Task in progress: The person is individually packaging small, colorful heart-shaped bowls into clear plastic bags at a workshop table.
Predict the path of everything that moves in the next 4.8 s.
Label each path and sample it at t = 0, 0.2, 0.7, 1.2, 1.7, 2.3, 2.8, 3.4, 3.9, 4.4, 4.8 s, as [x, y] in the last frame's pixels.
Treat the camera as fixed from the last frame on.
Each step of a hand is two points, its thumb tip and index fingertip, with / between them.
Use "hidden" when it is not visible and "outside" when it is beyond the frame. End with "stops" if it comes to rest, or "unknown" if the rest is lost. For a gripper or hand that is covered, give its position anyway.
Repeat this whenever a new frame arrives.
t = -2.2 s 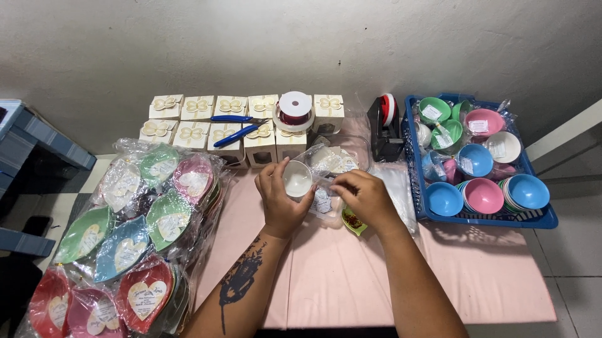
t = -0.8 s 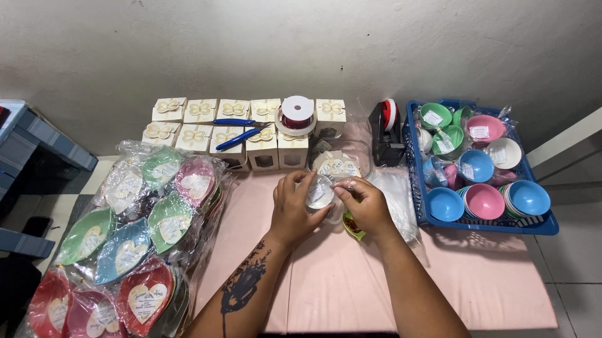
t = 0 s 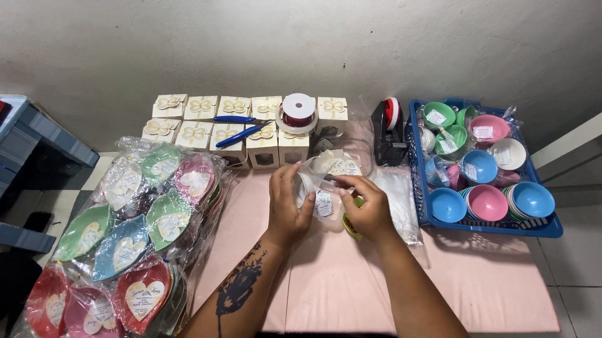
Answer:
small white bowl: [302, 191] [309, 193] [312, 196] [317, 198] [312, 194] [313, 195] [316, 199] [315, 206] [322, 215] stops
small clear plastic bag: [319, 173] [321, 185] [334, 190] [337, 192] [323, 188] [325, 191] [325, 196] [328, 202] [326, 214] [328, 215] [330, 218]
left hand: [311, 193]/[300, 164] [319, 200]/[306, 168] [334, 213]/[318, 170] [334, 208]/[327, 176] [302, 194]/[317, 174] [308, 201]/[318, 174] [329, 209]/[325, 182] [327, 210]/[331, 197] [335, 220]/[340, 201] [331, 213]/[338, 210] [328, 213]/[342, 206]
right hand: [342, 191]/[339, 176] [326, 199]/[323, 186] [360, 181]/[336, 183] [346, 190]/[343, 182] [335, 214]/[335, 179] [319, 212]/[321, 197] [333, 195]/[332, 189] [338, 214]/[357, 167] [337, 211]/[335, 208] [342, 209]/[339, 210] [343, 209]/[335, 215]

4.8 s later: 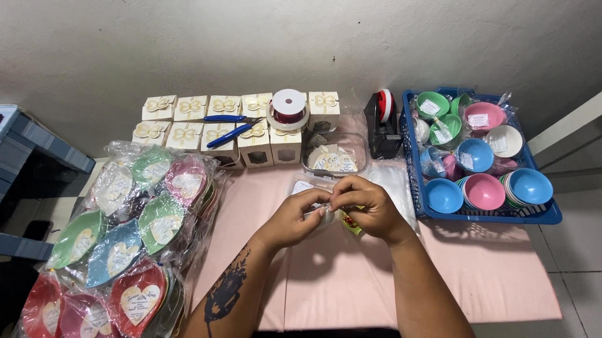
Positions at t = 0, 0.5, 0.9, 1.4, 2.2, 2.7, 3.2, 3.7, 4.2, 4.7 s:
small white bowl: [317, 213] [314, 205] [310, 207] [309, 198] [312, 198] [312, 211] [313, 203] [319, 204] stops
small clear plastic bag: [325, 212] [321, 203] [320, 202] [320, 195] [321, 192] [319, 209] [320, 202] [325, 204] [325, 201] [324, 196]
left hand: [323, 208]/[337, 200] [323, 206]/[331, 189] [318, 203]/[319, 187] [312, 196]/[317, 180] [312, 191]/[321, 180] [319, 205]/[329, 202] [322, 200]/[325, 190] [327, 197]/[326, 190] [330, 199]/[324, 199] [317, 193]/[325, 171]
right hand: [338, 202]/[330, 209] [337, 195]/[330, 195] [324, 205]/[325, 186] [330, 196]/[333, 177] [332, 196]/[329, 166] [322, 208]/[320, 190] [328, 197]/[327, 192] [329, 192]/[326, 190] [331, 187]/[326, 186] [333, 191]/[329, 191]

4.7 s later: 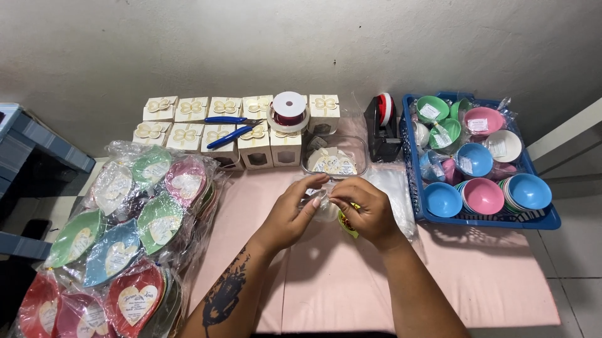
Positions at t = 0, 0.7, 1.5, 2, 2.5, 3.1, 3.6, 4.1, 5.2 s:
small white bowl: [318, 206] [319, 205] [317, 202] [319, 204] [312, 203] [304, 208] [311, 202] stops
small clear plastic bag: [323, 200] [324, 203] [324, 200] [325, 201] [317, 202] [311, 207] [316, 200] stops
left hand: [316, 196]/[324, 175] [323, 205]/[324, 189] [330, 209]/[325, 186] [330, 213]/[325, 188] [324, 211]/[325, 191] [319, 207]/[319, 201] [318, 205]/[318, 187] [318, 203]/[319, 190] [326, 208]/[322, 190]
right hand: [332, 195]/[327, 195] [327, 197]/[324, 195] [335, 191]/[327, 189] [329, 198]/[327, 191] [326, 204]/[324, 205] [322, 211]/[321, 213] [325, 200]/[322, 198] [325, 197]/[322, 188] [331, 197]/[325, 197]

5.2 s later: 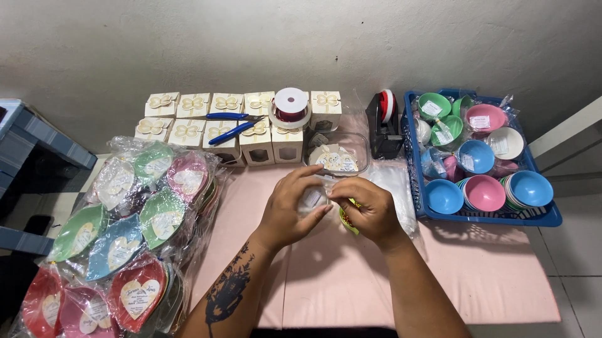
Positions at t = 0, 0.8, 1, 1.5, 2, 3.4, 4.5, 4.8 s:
small white bowl: [312, 201] [319, 233] [325, 237] [328, 240] [328, 241] [327, 231] [322, 222] [322, 222]
small clear plastic bag: [318, 196] [321, 233] [325, 237] [329, 240] [330, 238] [329, 229] [324, 218] [323, 219]
left hand: [327, 205]/[323, 187] [335, 212]/[337, 216] [336, 221]/[339, 223] [337, 223]/[339, 226] [337, 217]/[341, 225] [334, 208]/[336, 215] [324, 197]/[329, 205] [325, 198]/[329, 205]
right hand: [332, 194]/[326, 194] [329, 207]/[324, 206] [332, 207]/[323, 207] [335, 205]/[322, 204] [345, 188]/[333, 181] [332, 190]/[337, 198] [358, 204]/[356, 205] [359, 203]/[358, 202]

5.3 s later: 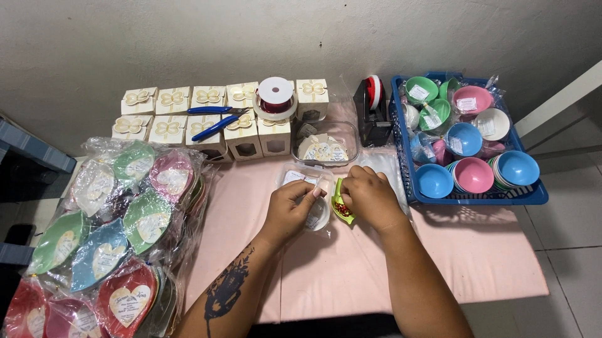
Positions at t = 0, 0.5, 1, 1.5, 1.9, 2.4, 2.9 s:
small white bowl: [316, 214] [316, 213] [318, 227] [312, 224] [315, 226] [316, 225] [316, 210]
small clear plastic bag: [317, 210] [317, 209] [320, 226] [314, 223] [316, 225] [317, 225] [317, 209]
gold twist tie: hidden [339, 187] [324, 191] [323, 191] [323, 189] stops
left hand: [317, 189]/[322, 197] [316, 188]/[322, 195] [327, 201]/[332, 209] [326, 199]/[331, 205] [328, 204]/[330, 209] [327, 202]/[330, 203] [322, 192]/[321, 188]
right hand: [344, 196]/[347, 196] [344, 189]/[341, 185] [327, 188]/[325, 183] [327, 194]/[321, 181] [331, 195]/[325, 191] [327, 197]/[324, 193] [328, 184]/[326, 181]

